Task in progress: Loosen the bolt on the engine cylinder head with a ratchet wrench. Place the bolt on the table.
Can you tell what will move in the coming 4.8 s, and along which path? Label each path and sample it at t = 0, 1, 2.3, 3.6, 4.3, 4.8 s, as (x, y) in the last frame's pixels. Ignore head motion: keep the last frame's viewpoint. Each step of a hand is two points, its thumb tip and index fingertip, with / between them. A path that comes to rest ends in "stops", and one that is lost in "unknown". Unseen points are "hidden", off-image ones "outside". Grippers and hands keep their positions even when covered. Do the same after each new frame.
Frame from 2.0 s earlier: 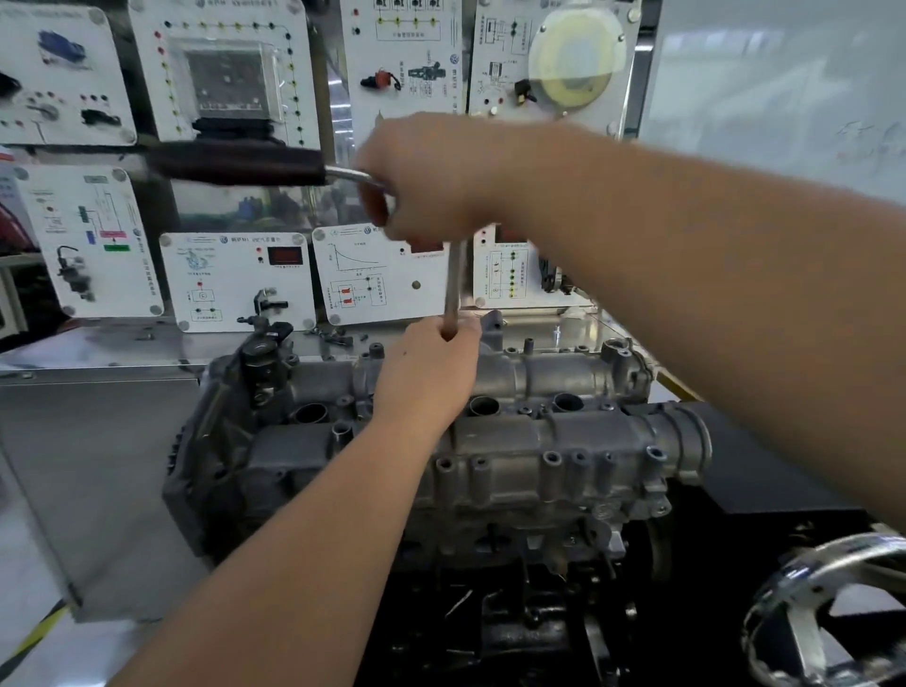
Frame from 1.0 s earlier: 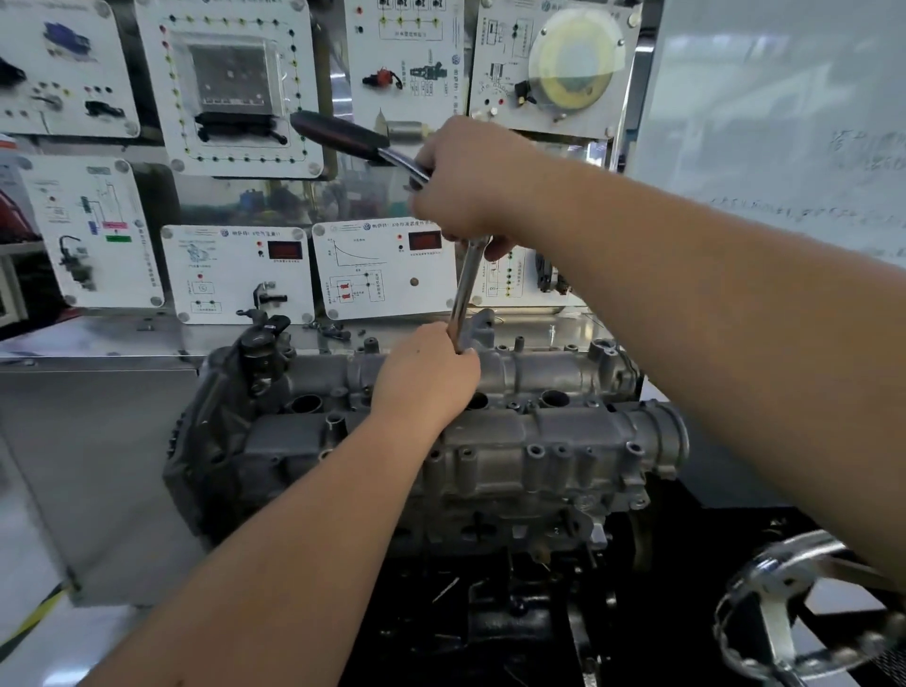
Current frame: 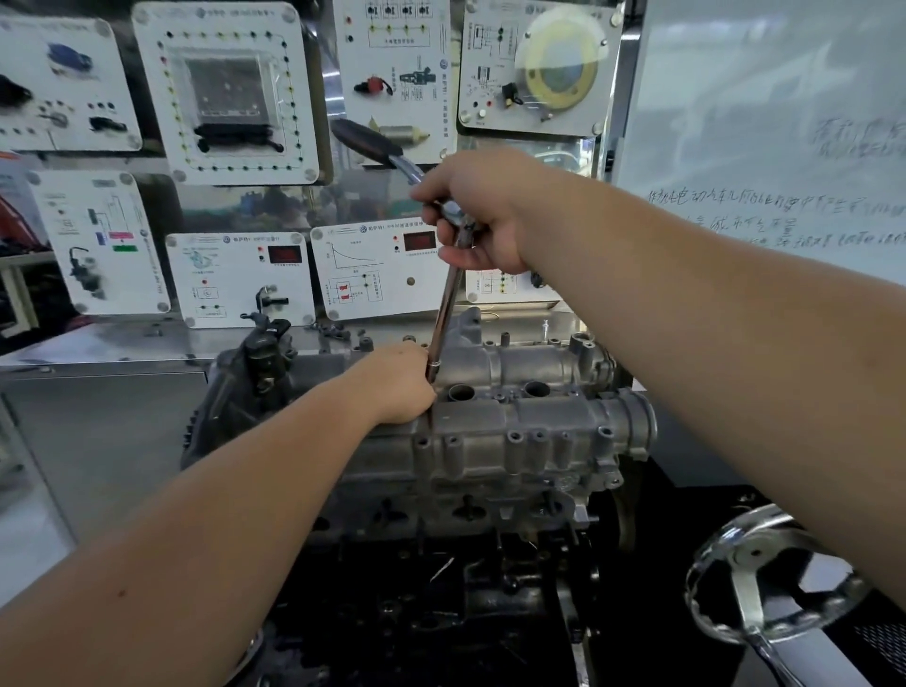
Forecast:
ratchet wrench with extension bar: (456, 220) (488, 166) hidden hidden (439, 205) (465, 198)
left hand: (433, 388)/(426, 393) (450, 293)/(471, 287) unknown
right hand: (416, 197)/(419, 202) (455, 131)/(460, 131) unknown

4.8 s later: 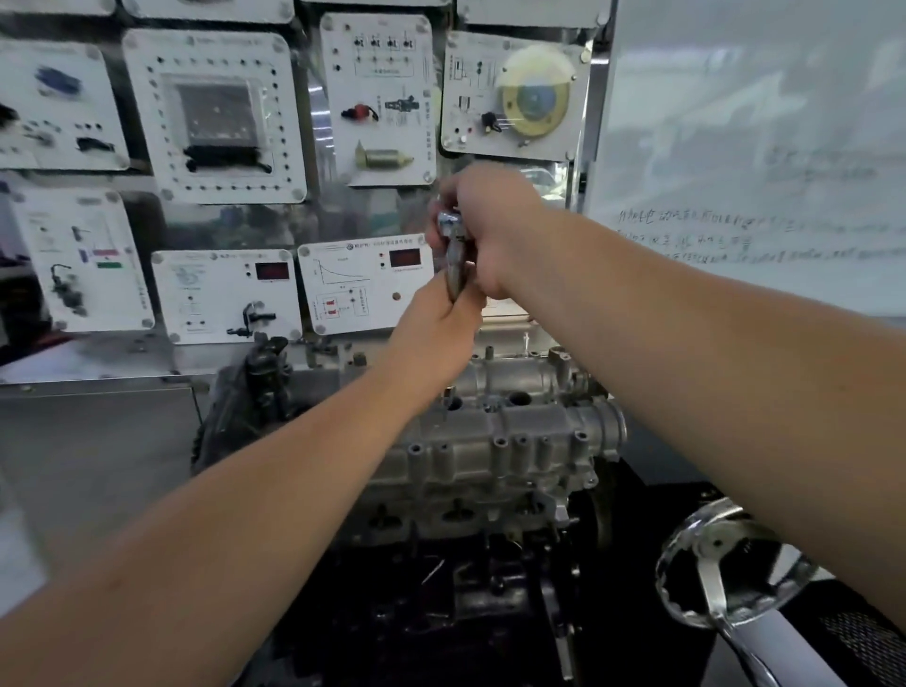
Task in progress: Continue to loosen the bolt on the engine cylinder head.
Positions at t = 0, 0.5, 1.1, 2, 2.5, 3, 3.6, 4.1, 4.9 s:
ratchet wrench with extension bar: (453, 229) (491, 233) (487, 242) (482, 249) (449, 252) (478, 241) (480, 241) (470, 246) (473, 243)
left hand: (480, 276)/(475, 309) (501, 350)/(487, 382) (501, 357)/(470, 390) (504, 364)/(468, 393) (499, 363)/(477, 384) (500, 363)/(482, 380) (499, 359)/(477, 380) (504, 365)/(483, 390) (501, 363)/(493, 368)
right hand: (446, 204)/(434, 199) (495, 221)/(484, 215) (480, 227)/(473, 225) (447, 241)/(450, 249) (415, 233)/(450, 257) (461, 234)/(453, 245) (482, 205)/(457, 226) (448, 245)/(441, 251) (457, 231)/(455, 242)

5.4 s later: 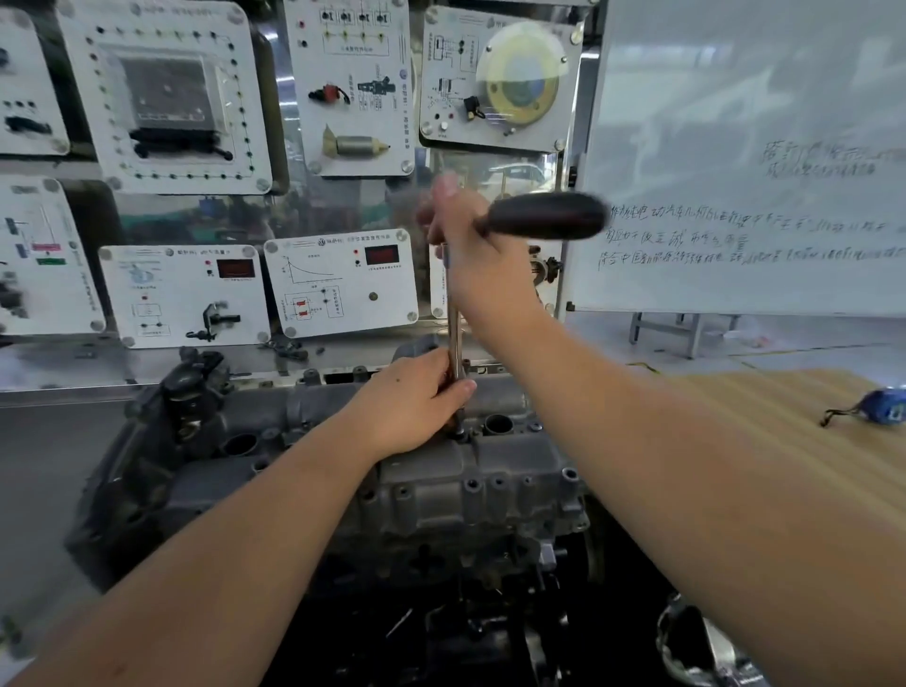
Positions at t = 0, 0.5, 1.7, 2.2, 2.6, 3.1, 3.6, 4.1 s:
ratchet wrench with extension bar: (467, 231) (411, 249) (493, 247) (470, 233) (475, 235) (440, 231) (474, 234) (430, 226)
left hand: (472, 378)/(459, 388) (473, 380)/(464, 407) (481, 384)/(464, 398) (476, 380)/(462, 387) (476, 382)/(463, 394) (474, 380)/(467, 390) (479, 380)/(470, 403) (478, 380)/(467, 401)
right hand: (440, 178)/(433, 247) (392, 233)/(386, 246) (448, 235)/(450, 248) (495, 171)/(464, 232) (456, 212)/(444, 222) (391, 236)/(407, 257) (466, 201)/(436, 224) (406, 237)/(406, 255)

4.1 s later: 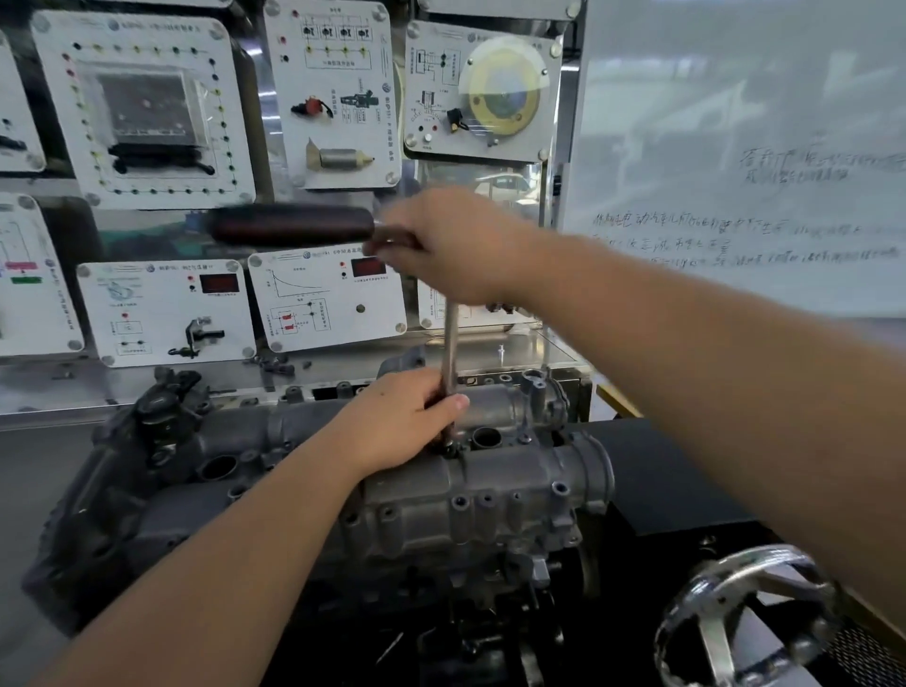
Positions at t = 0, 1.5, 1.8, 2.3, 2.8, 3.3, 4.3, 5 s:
ratchet wrench with extension bar: (411, 238) (435, 251) (447, 249) (469, 252) (431, 246) (395, 250) (471, 257) (450, 252)
right hand: (386, 250)/(386, 268) (436, 193)/(404, 228) (427, 231)/(423, 249) (454, 185)/(421, 242) (403, 227)/(389, 250) (340, 253)/(363, 247) (413, 249)/(405, 254) (441, 204)/(415, 235)

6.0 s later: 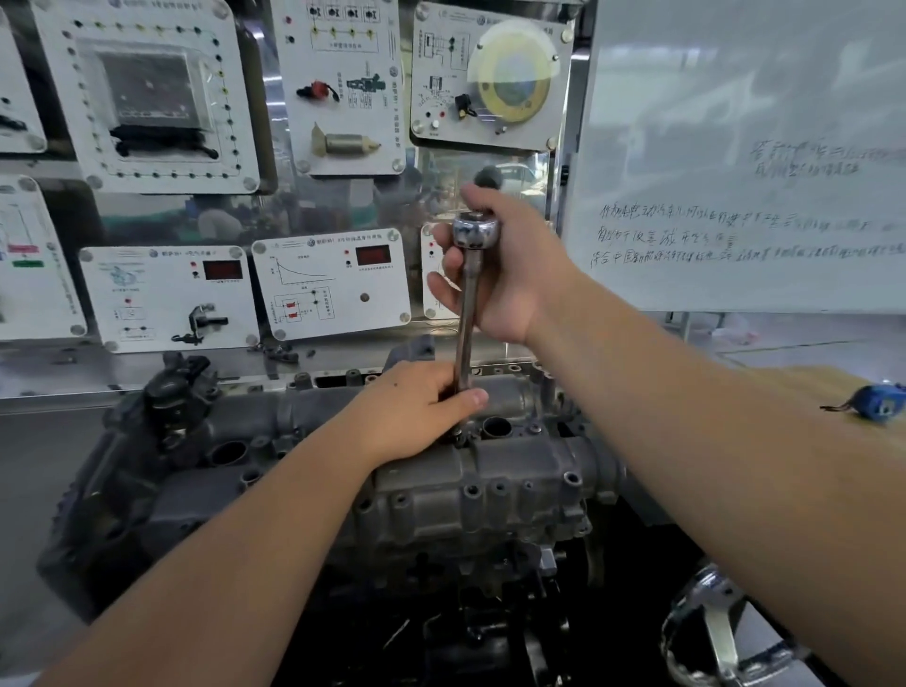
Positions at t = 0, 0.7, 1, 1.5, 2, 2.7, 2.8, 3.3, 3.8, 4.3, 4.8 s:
ratchet wrench with extension bar: (474, 235) (431, 257) (459, 234) (509, 249) (461, 228) (424, 242) (406, 251) (463, 231) (448, 227) (459, 228) (456, 231)
left hand: (482, 389)/(465, 409) (476, 388)/(459, 412) (475, 385)/(463, 412) (485, 393)/(467, 415) (475, 384)/(465, 401) (482, 390)/(468, 416) (479, 384)/(462, 413) (479, 386)/(469, 398) (478, 383)/(460, 408) (477, 377)/(456, 407) (478, 361)/(477, 389)
right hand: (452, 191)/(435, 225) (363, 226)/(419, 251) (489, 171)/(431, 213) (450, 252)/(439, 248) (487, 173)/(431, 204) (379, 267)/(414, 246) (356, 272)/(404, 251) (473, 191)/(433, 213) (439, 235)/(424, 242) (464, 186)/(425, 216) (413, 205)/(404, 245)

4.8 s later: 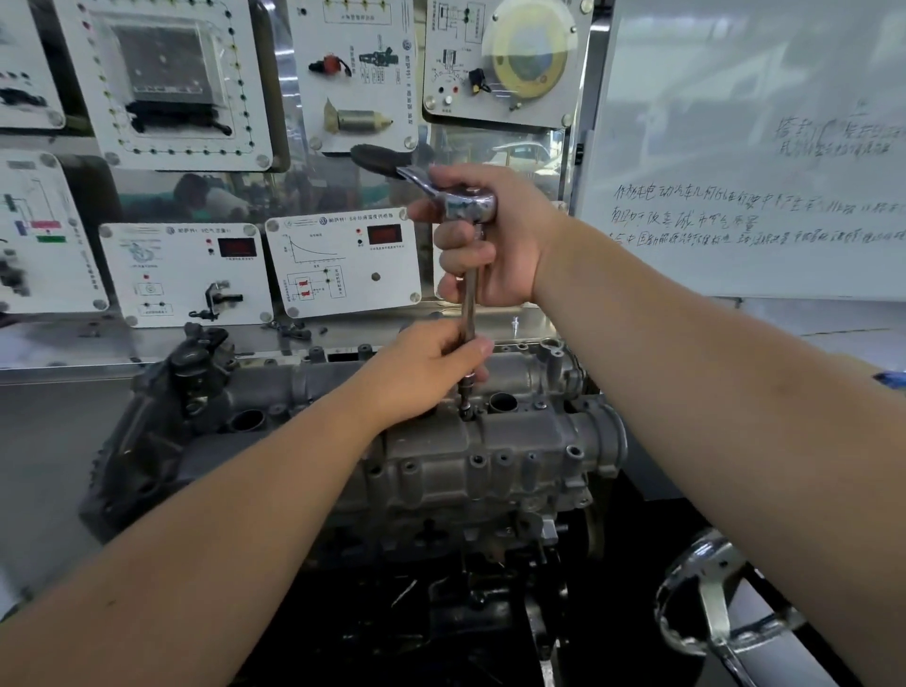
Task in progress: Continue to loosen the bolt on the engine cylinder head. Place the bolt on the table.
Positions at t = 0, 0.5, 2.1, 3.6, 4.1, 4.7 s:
ratchet wrench with extension bar: (467, 208) (431, 209) hidden hidden (504, 157) (554, 223)
left hand: (486, 337)/(484, 364) (477, 324)/(467, 350) unknown
right hand: (425, 181)/(415, 221) (454, 170)/(427, 213) unknown

